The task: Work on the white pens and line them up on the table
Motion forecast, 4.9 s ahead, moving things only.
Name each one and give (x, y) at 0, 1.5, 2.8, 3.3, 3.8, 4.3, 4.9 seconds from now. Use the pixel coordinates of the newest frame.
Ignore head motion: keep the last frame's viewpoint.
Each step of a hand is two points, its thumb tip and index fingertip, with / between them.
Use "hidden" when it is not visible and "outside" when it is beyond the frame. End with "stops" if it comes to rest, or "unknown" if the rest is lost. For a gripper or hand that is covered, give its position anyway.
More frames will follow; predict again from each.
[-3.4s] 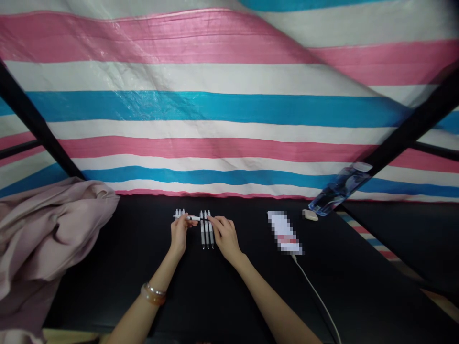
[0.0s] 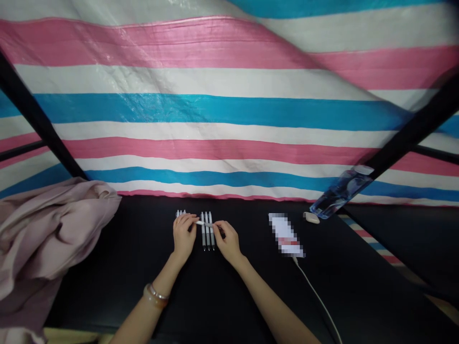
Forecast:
white pen with grey grip: (200, 223) (201, 225) (198, 220) (192, 217) (189, 216) stops
left hand: (194, 222)/(199, 221) (193, 223)/(199, 221) (198, 222)/(198, 213) (192, 216)/(170, 205) stops
right hand: (215, 226)/(213, 229) (214, 225)/(213, 234) (212, 228)/(209, 231) (224, 221)/(218, 221) stops

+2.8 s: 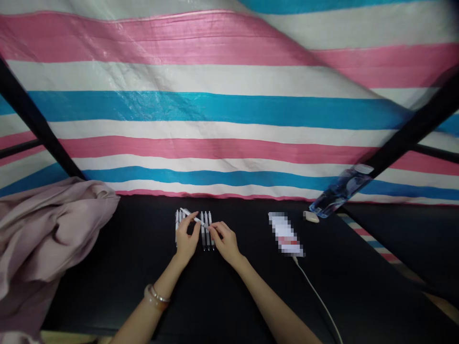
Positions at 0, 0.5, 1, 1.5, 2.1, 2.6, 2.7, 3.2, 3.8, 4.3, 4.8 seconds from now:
white pen with grey grip: (197, 220) (191, 217) (189, 216) (189, 215) (186, 215) (185, 214) (185, 214) (194, 218) (196, 222) (197, 229) (198, 229)
left hand: (197, 222)/(198, 213) (192, 216)/(169, 204) (192, 216)/(167, 205) (190, 215)/(169, 204) (189, 215)/(167, 205) (187, 215)/(167, 207) (188, 215)/(167, 207) (200, 219)/(192, 208) (200, 225)/(197, 233) stops
right hand: (212, 228)/(208, 230) (224, 221)/(217, 220) (224, 221)/(217, 220) (223, 221)/(216, 221) (222, 221)/(216, 221) (222, 222)/(216, 221) (221, 223)/(217, 220) (208, 231)/(204, 226) (219, 223)/(217, 214) (213, 227)/(211, 220) (213, 228)/(211, 220)

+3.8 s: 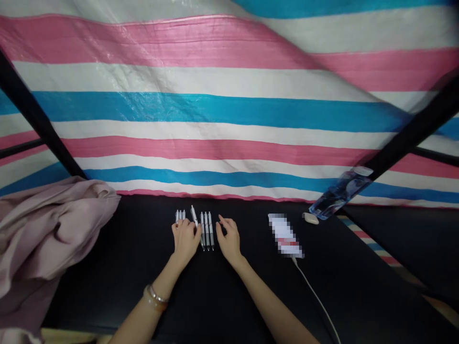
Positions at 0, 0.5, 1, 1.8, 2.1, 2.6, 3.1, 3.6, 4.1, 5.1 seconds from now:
left hand: (200, 226)/(197, 234) (199, 227)/(195, 232) (200, 227)/(196, 231) (200, 227)/(198, 231) (200, 227)/(199, 230) (200, 227)/(198, 231) (200, 227)/(198, 229) (199, 225)/(196, 228) (186, 223)/(183, 224) (184, 214)/(185, 215)
right hand: (219, 224)/(217, 214) (213, 227)/(211, 221) (213, 228)/(211, 221) (211, 230)/(210, 223) (211, 230)/(209, 222) (211, 230)/(209, 223) (212, 230)/(209, 224) (212, 229)/(209, 222) (216, 226)/(213, 218) (214, 225)/(210, 220)

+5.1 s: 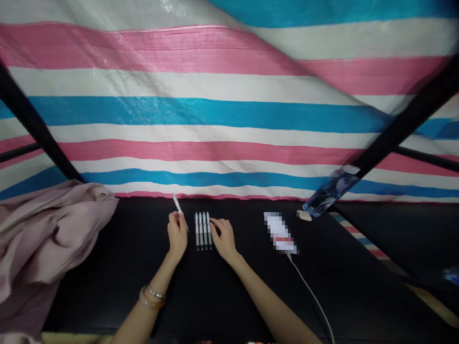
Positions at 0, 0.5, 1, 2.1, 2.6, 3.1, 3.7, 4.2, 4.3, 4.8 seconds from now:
white pen with grey grip: (181, 214) (195, 222) (201, 225) (189, 215) (187, 215) (193, 217) (199, 222) stops
left hand: (182, 215)/(183, 216) (202, 223)/(201, 223) (196, 221)/(193, 229) (190, 218)/(191, 221) (188, 217)/(190, 222) (193, 220)/(193, 218) (200, 223)/(198, 221) (199, 226)/(197, 225) (197, 225)/(198, 223) (197, 224)/(198, 221)

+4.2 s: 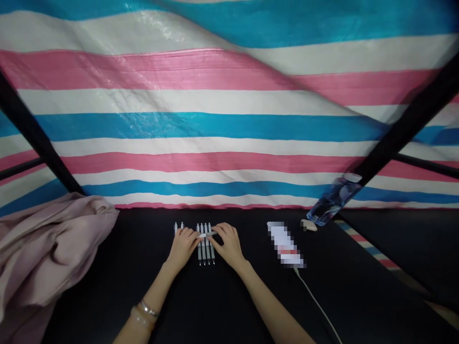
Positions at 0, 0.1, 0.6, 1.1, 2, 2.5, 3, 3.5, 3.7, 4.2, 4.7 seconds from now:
white pen with grey grip: (204, 235) (204, 235) (204, 235) (203, 235) (203, 235) (202, 236) (200, 234) (191, 228) (183, 224) (183, 224) (195, 231)
left hand: (201, 238)/(200, 237) (200, 238)/(200, 235) (199, 237)/(200, 233) (200, 237)/(201, 233) (200, 238)/(201, 234) (199, 238)/(201, 234) (199, 236)/(199, 235) (188, 231)/(192, 223) (187, 228)/(187, 222) (189, 229)/(188, 224) (190, 232)/(194, 227)
right hand: (212, 237)/(210, 231) (213, 236)/(210, 230) (216, 234)/(213, 234) (215, 235)/(211, 234) (212, 237)/(209, 229) (210, 239)/(208, 228) (218, 235)/(212, 233) (223, 233)/(216, 224) (224, 231)/(230, 216) (221, 231)/(229, 216) (221, 233)/(219, 228)

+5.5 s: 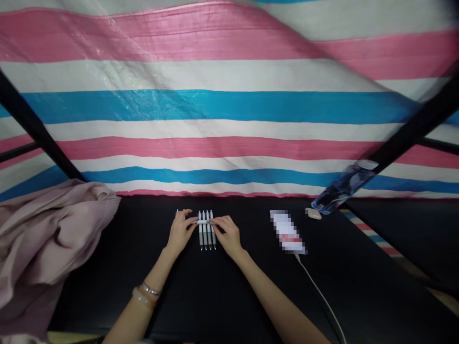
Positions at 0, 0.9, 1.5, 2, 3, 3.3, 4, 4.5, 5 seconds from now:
left hand: (196, 222)/(198, 219) (198, 224)/(200, 219) (200, 225)/(201, 221) (203, 227)/(202, 224) (203, 228)/(204, 225) (203, 227)/(203, 224) (203, 227)/(203, 224) (200, 225)/(202, 222) (206, 228)/(205, 230)
right hand: (214, 224)/(209, 222) (214, 222)/(213, 219) (219, 217)/(217, 214) (221, 216)/(218, 213) (222, 215)/(220, 213) (224, 214)/(221, 207) (221, 214)/(219, 216) (217, 216)/(220, 223) (221, 213)/(227, 227)

